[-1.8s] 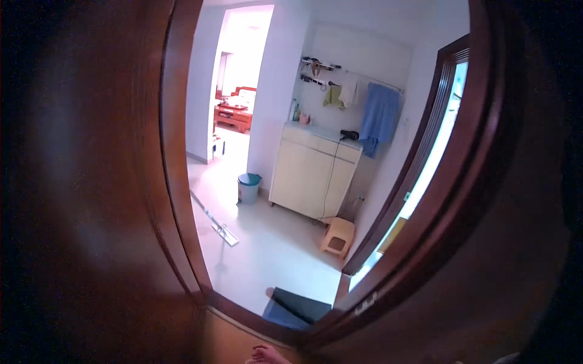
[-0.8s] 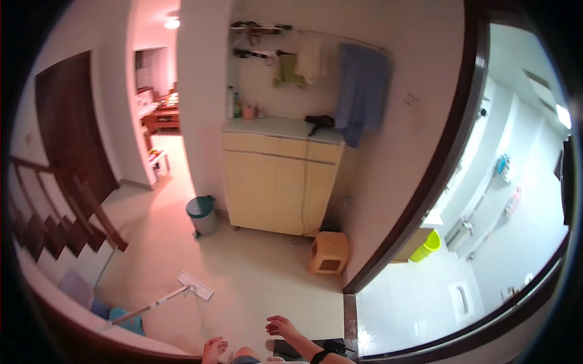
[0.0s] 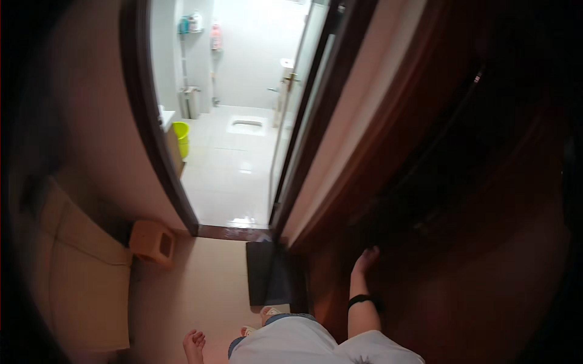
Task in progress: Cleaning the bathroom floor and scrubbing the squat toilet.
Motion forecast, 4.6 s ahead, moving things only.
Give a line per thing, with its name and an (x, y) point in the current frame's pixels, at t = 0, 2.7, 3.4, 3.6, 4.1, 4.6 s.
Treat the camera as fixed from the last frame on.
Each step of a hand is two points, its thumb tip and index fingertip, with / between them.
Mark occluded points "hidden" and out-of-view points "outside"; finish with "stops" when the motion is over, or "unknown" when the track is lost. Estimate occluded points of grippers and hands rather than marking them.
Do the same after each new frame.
left hand: (192, 335)/(195, 332) outside unknown

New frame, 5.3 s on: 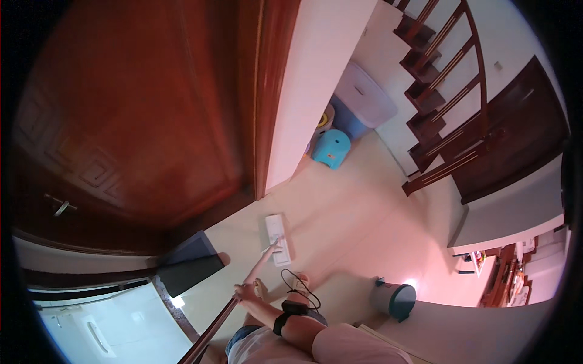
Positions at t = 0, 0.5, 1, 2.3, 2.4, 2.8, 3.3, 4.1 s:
flat mop with metal handle: (237, 298) (313, 225) (426, 196) hidden hidden (301, 225) (293, 201) (298, 185)
pink and purple duck potty: (287, 140) (287, 140) (287, 140) (287, 140) (287, 140) (285, 136) (277, 111) (277, 111)
white potty with yellow seat: (323, 120) (323, 120) (323, 120) (323, 120) (323, 120) (323, 120) (323, 120) (302, 135)
left hand: outside (325, 289)/(329, 278) (438, 250)/(440, 236) unknown
right hand: (240, 284)/(239, 286) (292, 217)/(296, 218) (293, 237)/(288, 242) (326, 147)/(326, 153) (318, 152)/(318, 158) (298, 154)/(301, 161) (294, 131)/(296, 131) (302, 159)/(302, 152)

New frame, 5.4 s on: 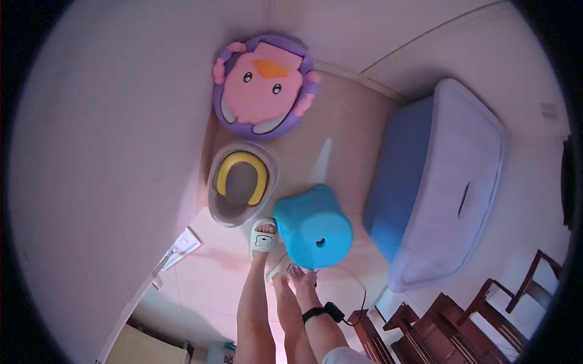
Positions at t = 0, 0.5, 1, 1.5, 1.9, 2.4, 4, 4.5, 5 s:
blue plastic stool: (315, 230) (339, 105) stops
right hand: (295, 267)/(288, 266) (344, 189)/(336, 185) (305, 305)/(304, 299) (346, 335)/(344, 332) outside (184, 355)/(184, 355) (337, 357)/(332, 358) (286, 335)/(282, 335) (182, 345)/(189, 339)

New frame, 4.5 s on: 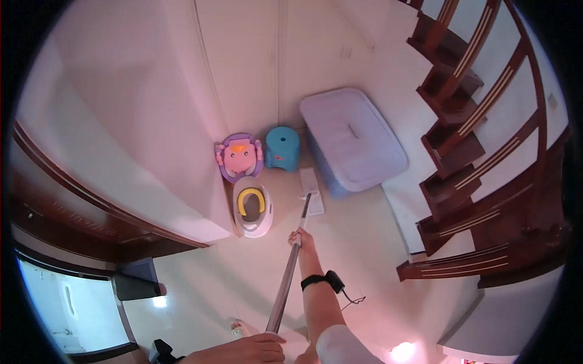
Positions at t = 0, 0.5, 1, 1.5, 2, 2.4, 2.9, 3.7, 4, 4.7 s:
flat mop with metal handle: (295, 249) (236, 294) (323, 309) (213, 323) (196, 312) (211, 292) (124, 331) (133, 351) (173, 357) (78, 322)
right hand: (298, 227)/(297, 230) (244, 279)/(248, 276) (327, 289)/(329, 290) (242, 294)/(242, 297) (240, 284)/(240, 287) (242, 270)/(247, 272) (162, 317)/(164, 319) (157, 338)/(166, 340) (213, 338)/(213, 342) (113, 327)/(111, 322)

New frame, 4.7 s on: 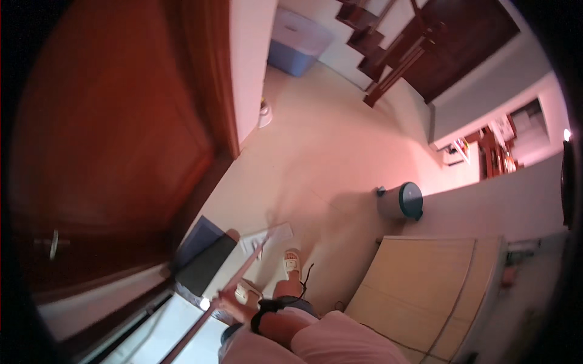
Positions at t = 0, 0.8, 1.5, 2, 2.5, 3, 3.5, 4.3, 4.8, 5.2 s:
flat mop with metal handle: (214, 306) (335, 189) (338, 279) (227, 338) (307, 341) (218, 357) outside outside outside outside
left hand: outside (304, 236)/(303, 233) (320, 339)/(322, 333) outside outside outside unknown
right hand: (236, 280)/(228, 283) (314, 186)/(326, 187) (323, 259)/(318, 259) (234, 300)/(229, 298) (306, 308)/(306, 308) (238, 320)/(241, 317) outside outside outside outside

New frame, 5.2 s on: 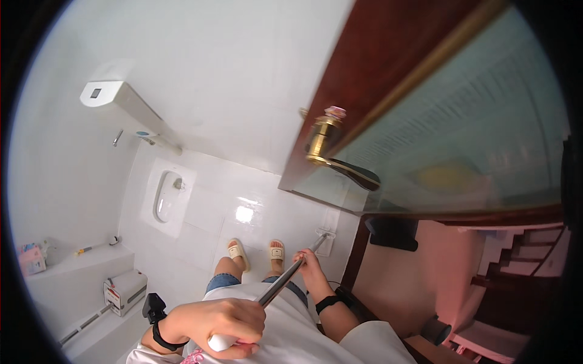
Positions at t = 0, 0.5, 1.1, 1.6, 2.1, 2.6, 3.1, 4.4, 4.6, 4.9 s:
flat mop with metal handle: (294, 268) (163, 241) (129, 246) (236, 271) (233, 314) (122, 294) (106, 288) (116, 263) (112, 264) (117, 259)
left hand: (263, 346)/(242, 342) (85, 299)/(80, 296) (58, 280)/(61, 293) (143, 294)/(146, 301) (162, 345)/(156, 342) (81, 348)/(77, 344) unknown
right hand: (302, 249)/(304, 254) (199, 228)/(201, 230) (145, 240)/(158, 240) (252, 257)/(272, 259) (257, 294)/(260, 294) (149, 275)/(151, 276) (129, 270)/(132, 271) (140, 248)/(143, 248) (128, 252)/(131, 252) (139, 241)/(141, 242)

